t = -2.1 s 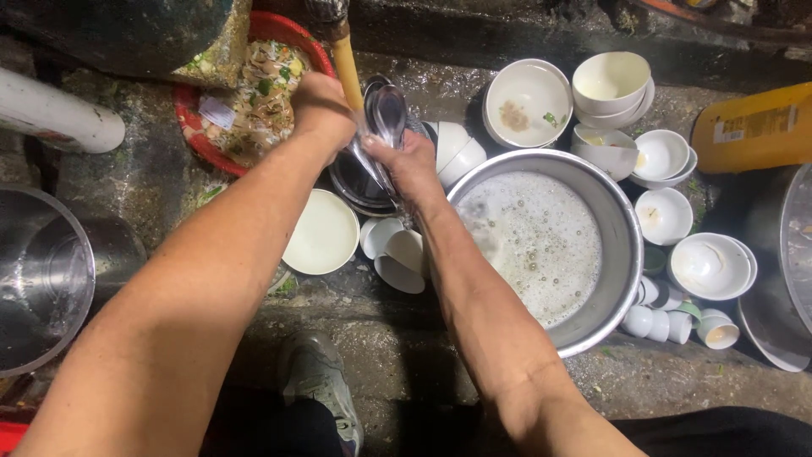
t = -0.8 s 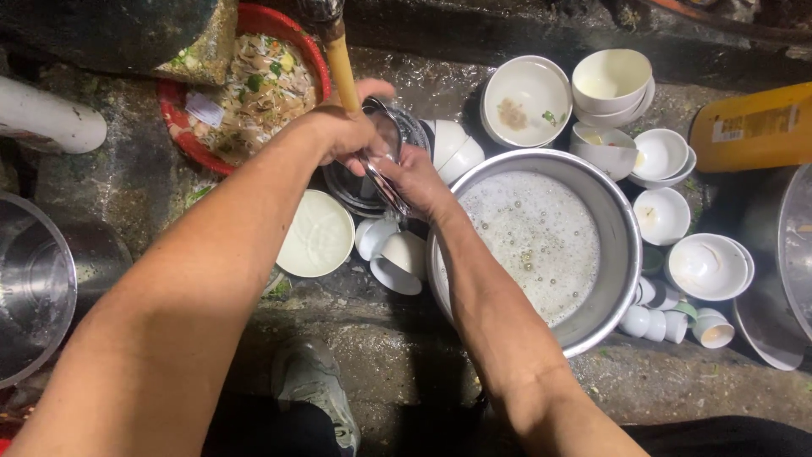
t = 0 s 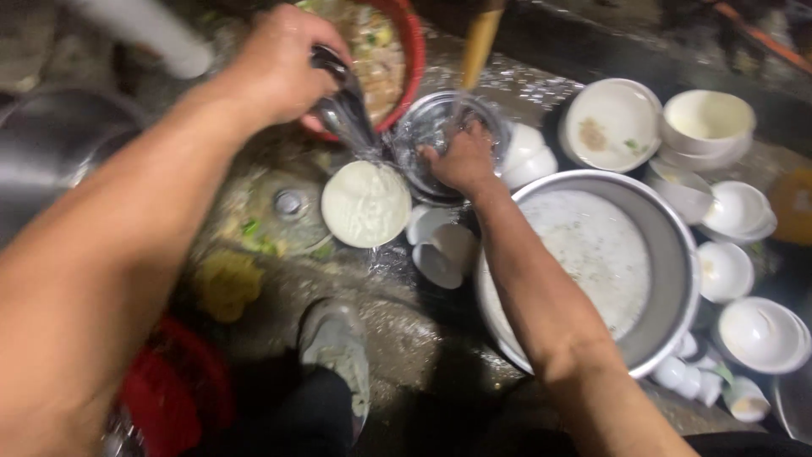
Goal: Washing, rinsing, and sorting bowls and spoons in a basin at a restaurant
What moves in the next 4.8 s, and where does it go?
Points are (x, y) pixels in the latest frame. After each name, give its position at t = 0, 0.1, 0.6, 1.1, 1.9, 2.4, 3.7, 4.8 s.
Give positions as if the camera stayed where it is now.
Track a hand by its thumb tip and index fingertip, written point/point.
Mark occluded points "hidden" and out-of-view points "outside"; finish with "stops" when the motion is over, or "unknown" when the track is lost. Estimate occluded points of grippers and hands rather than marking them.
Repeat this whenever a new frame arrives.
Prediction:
bunch of metal spoons: (345, 112) (252, 134) outside hidden hidden hidden hidden hidden
bunch of metal spoons: hidden hidden hidden hidden (476, 124) (489, 101) (480, 96) (482, 164)
left hand: (325, 86)/(351, 73) (228, 115)/(264, 97) outside (297, 151)/(310, 141) (498, 92)/(483, 64) (487, 82)/(499, 44) (468, 111)/(465, 114) (491, 104)/(485, 102)
right hand: (418, 146)/(437, 129) (417, 151)/(435, 141) (460, 165)/(457, 147) (461, 156)/(454, 127) (475, 131)/(488, 85) (487, 116)/(491, 113) (489, 106)/(476, 117) (498, 88)/(482, 86)

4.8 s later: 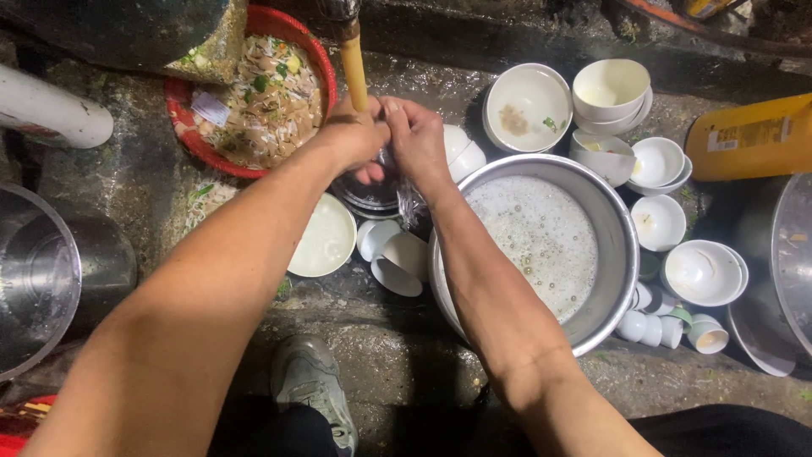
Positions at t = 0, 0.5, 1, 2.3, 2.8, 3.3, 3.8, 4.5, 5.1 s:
bunch of metal spoons: (396, 178) (361, 145) outside hidden hidden hidden hidden hidden hidden
bunch of metal spoons: hidden hidden hidden (389, 125) (368, 124) (374, 137) (388, 133) (400, 148) hidden
left hand: (387, 119)/(383, 118) (355, 106)/(356, 111) outside (394, 107)/(396, 105) (350, 99)/(366, 87) (388, 129)/(375, 119) (385, 135)/(389, 127) (387, 118)/(394, 114) outside
right hand: (389, 103)/(376, 103) (374, 162)/(380, 142) (371, 181)/(378, 176) (391, 153)/(385, 158) (385, 155)/(383, 175) (387, 154)/(380, 182) (398, 158)/(388, 173) (452, 155)/(457, 141) (429, 156)/(425, 153)

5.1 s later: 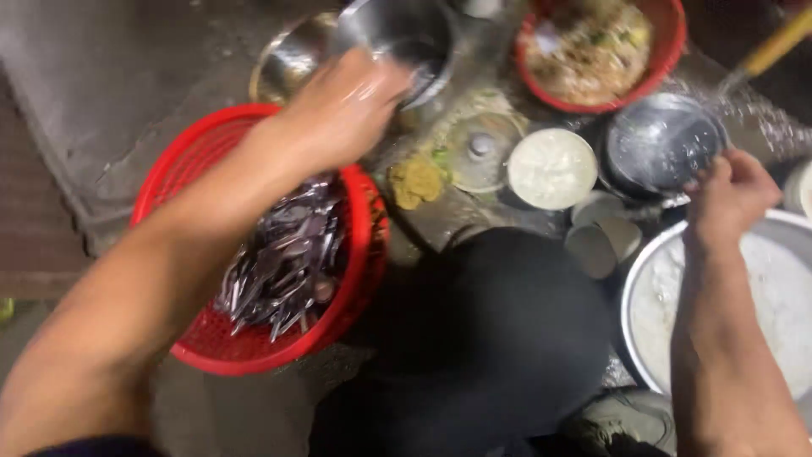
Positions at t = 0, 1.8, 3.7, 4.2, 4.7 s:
handful of mixed metal cutlery: hidden hidden (693, 289) (742, 314) (772, 268)
left hand: (385, 94)/(398, 112) outside unknown
right hand: (718, 160)/(718, 154) (731, 283)/(785, 265) (676, 302)/(699, 299) (719, 307)/(717, 324) (758, 271)/(787, 280)

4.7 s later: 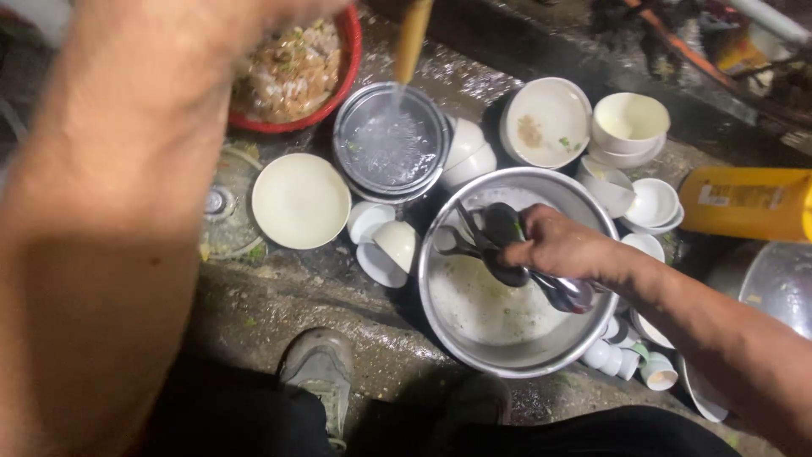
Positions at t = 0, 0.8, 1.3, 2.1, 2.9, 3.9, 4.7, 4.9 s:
handful of mixed metal cutlery: (514, 251) (441, 166) (395, 168) (386, 146) (386, 146) (386, 146) hidden hidden
left hand: outside (360, 90)/(359, 118) (373, 94)/(368, 111) (391, 210)/(391, 217) (414, 235)/(411, 234) (394, 194)/(389, 191) (392, 97)/(390, 123) (384, 107)/(384, 127)
right hand: (505, 263)/(528, 255) (396, 175)/(417, 177) (343, 127)/(355, 130) (417, 175)/(415, 166) (506, 265)/(511, 235) (483, 208)/(487, 194) (391, 94)/(397, 98) (385, 80)/(398, 109)

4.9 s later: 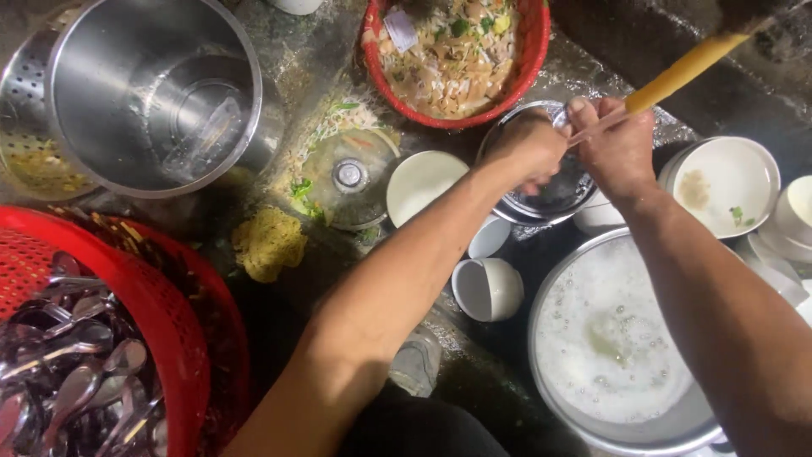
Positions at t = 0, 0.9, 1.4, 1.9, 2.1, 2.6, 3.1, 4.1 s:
bunch of long-handled metal utensils: (565, 129) (549, 176) (555, 116) (558, 71) (589, 47) (569, 57) (529, 92) (556, 127)
left hand: (572, 126)/(560, 145) (638, 67)/(623, 97) (562, 112)/(548, 118) (558, 84)/(570, 96) (585, 98)/(597, 77) (560, 84)/(581, 77) (513, 76)/(527, 76) (558, 137)/(542, 132)
right hand: (574, 98)/(578, 130) (553, 188)/(557, 186) (554, 145)/(562, 138) (563, 128)/(573, 145) (587, 143)/(579, 165) (540, 189)/(542, 185) (553, 138)/(561, 161) (560, 124)/(563, 140)

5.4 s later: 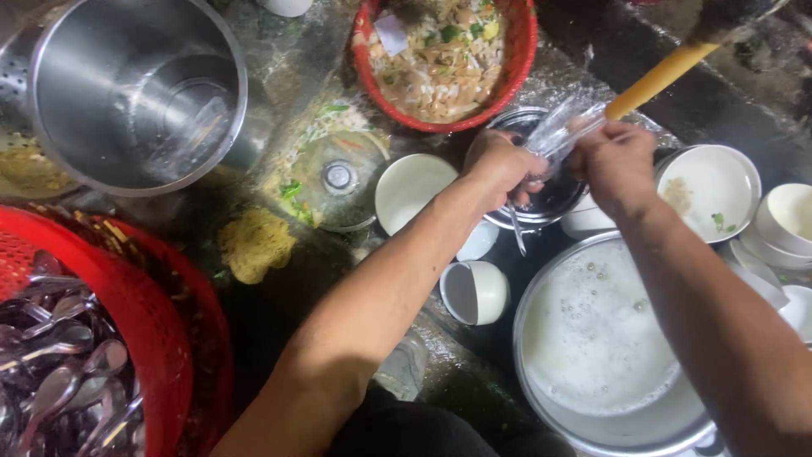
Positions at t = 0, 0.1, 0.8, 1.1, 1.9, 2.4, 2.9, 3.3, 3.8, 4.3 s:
bunch of long-handled metal utensils: (539, 150) (536, 147) (551, 121) (120, 254) hidden hidden hidden hidden hidden hidden
small bunch of metal spoons: hidden hidden hidden hidden (562, 157) (563, 136) (577, 141) (565, 183) (585, 122) (566, 129)
left hand: (538, 167)/(527, 148) (538, 171)/(532, 153) (511, 140)/(545, 125) (80, 303)/(129, 259) (486, 160)/(491, 145) (555, 164)/(551, 166) (543, 126)/(541, 128) (546, 162)/(541, 133) (557, 130)/(552, 101) (556, 126)/(543, 114)
right hand: (572, 123)/(568, 138) (616, 111)/(594, 127) (509, 196)/(513, 182) (512, 200)/(514, 178) (542, 177)/(551, 174) (554, 143)/(562, 153) (604, 138)/(606, 131) (576, 181)/(573, 171) (589, 140)/(585, 163) (568, 150)/(564, 171)

